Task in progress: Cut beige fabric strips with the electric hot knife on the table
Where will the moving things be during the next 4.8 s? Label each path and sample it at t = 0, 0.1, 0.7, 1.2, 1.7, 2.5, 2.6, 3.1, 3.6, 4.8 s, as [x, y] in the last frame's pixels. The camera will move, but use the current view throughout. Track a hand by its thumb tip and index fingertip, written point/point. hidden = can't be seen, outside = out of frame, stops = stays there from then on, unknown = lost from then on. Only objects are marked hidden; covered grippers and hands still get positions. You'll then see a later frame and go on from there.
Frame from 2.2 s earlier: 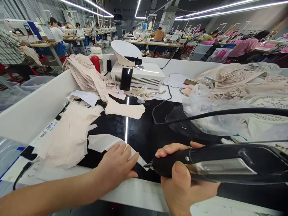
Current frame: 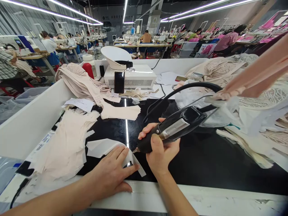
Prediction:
black electric hot knife: [172, 129] [172, 128] [169, 127] [164, 124] [169, 131] [165, 127] [174, 127] [190, 145] [187, 146] [184, 145]
beige fabric piece: [115, 148] [115, 147] [115, 147] [115, 147] [120, 152] [119, 153] [121, 157] [117, 152] [118, 153] [115, 152]
left hand: [133, 193]/[138, 166] [133, 193]/[139, 165] [132, 191]/[138, 165] [131, 190]/[138, 165] [127, 176]/[132, 161] [122, 169]/[128, 161] [113, 161]/[124, 159] [117, 162]/[119, 153] [116, 160]/[118, 159] [127, 168]/[133, 166]
right hand: [151, 131]/[162, 121] [150, 131]/[160, 120] [148, 130]/[157, 120] [146, 127]/[155, 118] [146, 134]/[157, 123] [145, 130]/[154, 120] [150, 131]/[160, 120] [165, 149]/[170, 132] [158, 151]/[166, 134] [160, 149]/[167, 132]

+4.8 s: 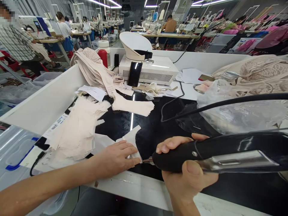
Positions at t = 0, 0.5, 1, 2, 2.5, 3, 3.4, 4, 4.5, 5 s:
black electric hot knife: [223, 155] [214, 141] [205, 133] [212, 148] [207, 142] [204, 138] [210, 144] [214, 146] [210, 146] [203, 138]
beige fabric piece: [123, 145] [123, 144] [124, 145] [126, 153] [127, 154] [126, 156] [125, 165] [121, 163] [122, 165] [123, 166]
left hand: [134, 161]/[140, 161] [134, 162]/[141, 161] [134, 163]/[140, 160] [132, 166]/[139, 161] [134, 168]/[140, 163] [135, 176]/[141, 164] [130, 149]/[139, 150] [128, 155]/[136, 152] [127, 167]/[136, 158] [128, 166]/[137, 158]
right hand: [189, 154]/[196, 136] [178, 140]/[187, 128] [171, 131]/[182, 121] [175, 147]/[186, 131] [169, 139]/[182, 129] [166, 138]/[178, 127] [171, 144]/[183, 131] [172, 145]/[185, 132] [171, 144]/[184, 131] [167, 134]/[179, 125]

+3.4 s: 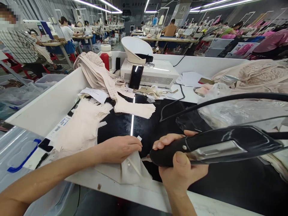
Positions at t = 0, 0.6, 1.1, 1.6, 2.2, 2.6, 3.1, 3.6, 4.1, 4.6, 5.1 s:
black electric hot knife: [212, 146] [215, 148] [212, 148] [205, 140] [201, 131] [194, 127] [199, 121] [246, 125] stops
beige fabric piece: [127, 167] [124, 165] [124, 167] [125, 168] [125, 169] [125, 168] [129, 158] [128, 156] [133, 115] [133, 108] [132, 107]
left hand: [132, 151]/[141, 152] [130, 157]/[137, 154] [129, 169]/[138, 160] [130, 168]/[139, 160] [131, 169]/[139, 160] [131, 169]/[138, 160] [133, 148]/[137, 146] [147, 143]/[147, 148] [120, 104]/[115, 104] [120, 96]/[119, 98] [120, 95]/[120, 96]
right hand: [174, 146]/[185, 133] [175, 147]/[187, 134] [174, 145]/[186, 133] [169, 136]/[181, 127] [167, 129]/[179, 122] [164, 127]/[176, 119] [178, 130]/[201, 122] unknown

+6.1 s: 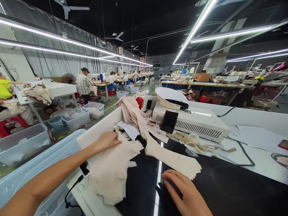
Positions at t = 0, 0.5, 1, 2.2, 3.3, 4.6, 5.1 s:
beige fabric piece: [112, 161] [112, 161] [133, 167] [156, 215] outside outside outside
left hand: [120, 140]/[116, 141] [117, 142]/[114, 144] [139, 153]/[131, 156] [165, 205]/[168, 188] outside outside outside

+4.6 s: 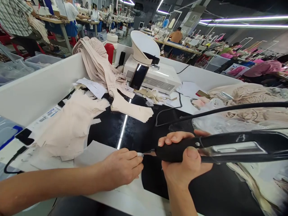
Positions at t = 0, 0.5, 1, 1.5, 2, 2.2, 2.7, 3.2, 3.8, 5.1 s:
black electric hot knife: [223, 148] [218, 149] [216, 147] [218, 145] [215, 146] [215, 146] [219, 148] [222, 145] outside outside
beige fabric piece: [112, 165] [112, 165] [111, 165] [111, 165] [111, 165] [111, 165] [111, 164] [112, 162] [111, 152] [122, 150]
left hand: [141, 170]/[141, 167] [138, 169]/[139, 166] [136, 171]/[140, 165] [137, 171]/[139, 164] [138, 171]/[140, 163] [137, 170]/[140, 163] [137, 170]/[139, 162] [134, 162]/[136, 157] [140, 186]/[142, 178] [125, 136]/[124, 137]
right hand: [185, 141]/[196, 132] [182, 142]/[191, 132] [182, 142]/[190, 132] [184, 141]/[191, 131] [181, 140]/[188, 131] [182, 140]/[190, 132] [180, 141]/[186, 132] [173, 140]/[190, 131] [217, 182]/[224, 162] [161, 163]/[160, 157]

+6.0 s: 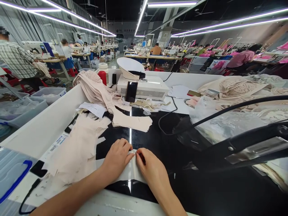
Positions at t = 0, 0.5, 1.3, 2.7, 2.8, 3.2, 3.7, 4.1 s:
beige fabric piece: [128, 170] [126, 170] [128, 170] [125, 171] [125, 171] [124, 172] [124, 174] [124, 175]
left hand: [130, 152]/[131, 151] [132, 151]/[133, 152] [134, 152]/[137, 154] [133, 149]/[135, 153] [133, 150]/[134, 153] [133, 152]/[134, 155] stops

